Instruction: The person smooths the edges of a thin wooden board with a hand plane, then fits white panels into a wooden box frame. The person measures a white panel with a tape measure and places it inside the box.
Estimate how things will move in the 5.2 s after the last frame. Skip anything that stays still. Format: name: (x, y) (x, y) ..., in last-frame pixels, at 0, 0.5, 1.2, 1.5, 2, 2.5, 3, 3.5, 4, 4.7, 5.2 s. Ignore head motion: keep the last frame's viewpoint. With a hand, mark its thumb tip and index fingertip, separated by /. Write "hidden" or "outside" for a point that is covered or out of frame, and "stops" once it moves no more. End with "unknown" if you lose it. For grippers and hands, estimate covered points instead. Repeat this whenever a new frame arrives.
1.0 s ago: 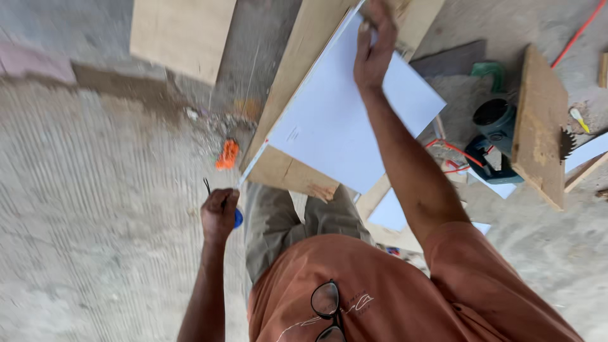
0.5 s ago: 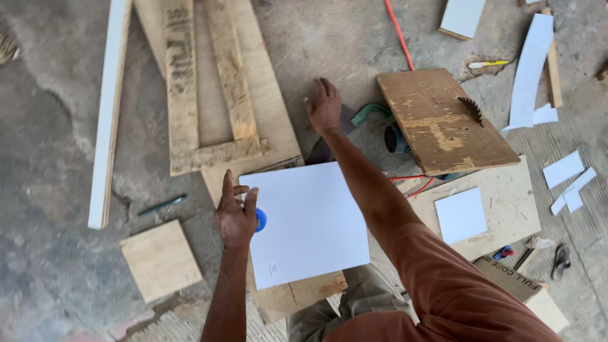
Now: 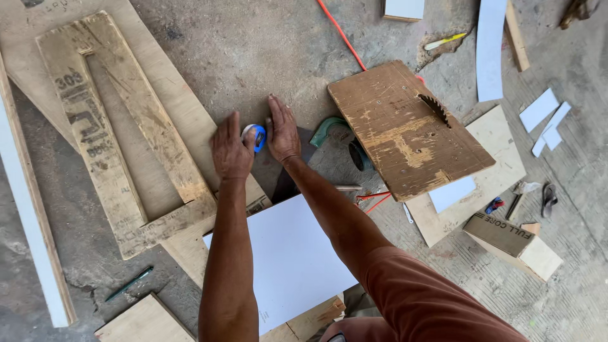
blue tape measure: (255, 138) (251, 146) (253, 137) (247, 127) (237, 164) hidden hidden hidden hidden hidden hidden
long brown plywood plank with a white face: (405, 9) (416, 1) outside (474, 54) (331, 262) outside outside outside outside outside outside
large white square panel: (290, 258) (290, 258) (290, 258) (290, 258) (290, 258) (290, 258) (290, 258) (290, 258) (290, 258) (302, 264) (306, 274)
left hand: (256, 123)/(234, 107) (254, 144)/(237, 132) (259, 133)/(241, 119) (259, 122)/(232, 99) (274, 201)/(299, 179) outside/(180, 319) outside outside outside outside (233, 327)/(234, 313)
right hand: (265, 107)/(266, 81) outside outside (526, 85)/(458, 70) (440, 334)/(385, 283) (333, 291)/(308, 310) (331, 283)/(322, 302) (341, 297)/(331, 305) (356, 234)/(357, 223) (351, 220)/(344, 221) (359, 218)/(350, 213)

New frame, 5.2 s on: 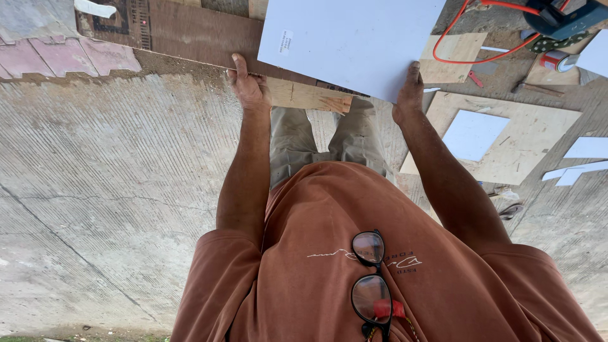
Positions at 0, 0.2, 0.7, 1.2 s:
long brown plywood plank with a white face: (209, 40) (209, 39) (221, 39) (218, 16)
large white square panel: (350, 40) (348, 41) (357, 37) (354, 24)
left hand: (232, 55)/(236, 54) (239, 56)/(243, 65) (223, 52)/(223, 51) (239, 36)/(240, 51)
right hand: (419, 60)/(406, 57) (407, 60)/(404, 62) (402, 68)/(408, 63) (399, 69)/(409, 60)

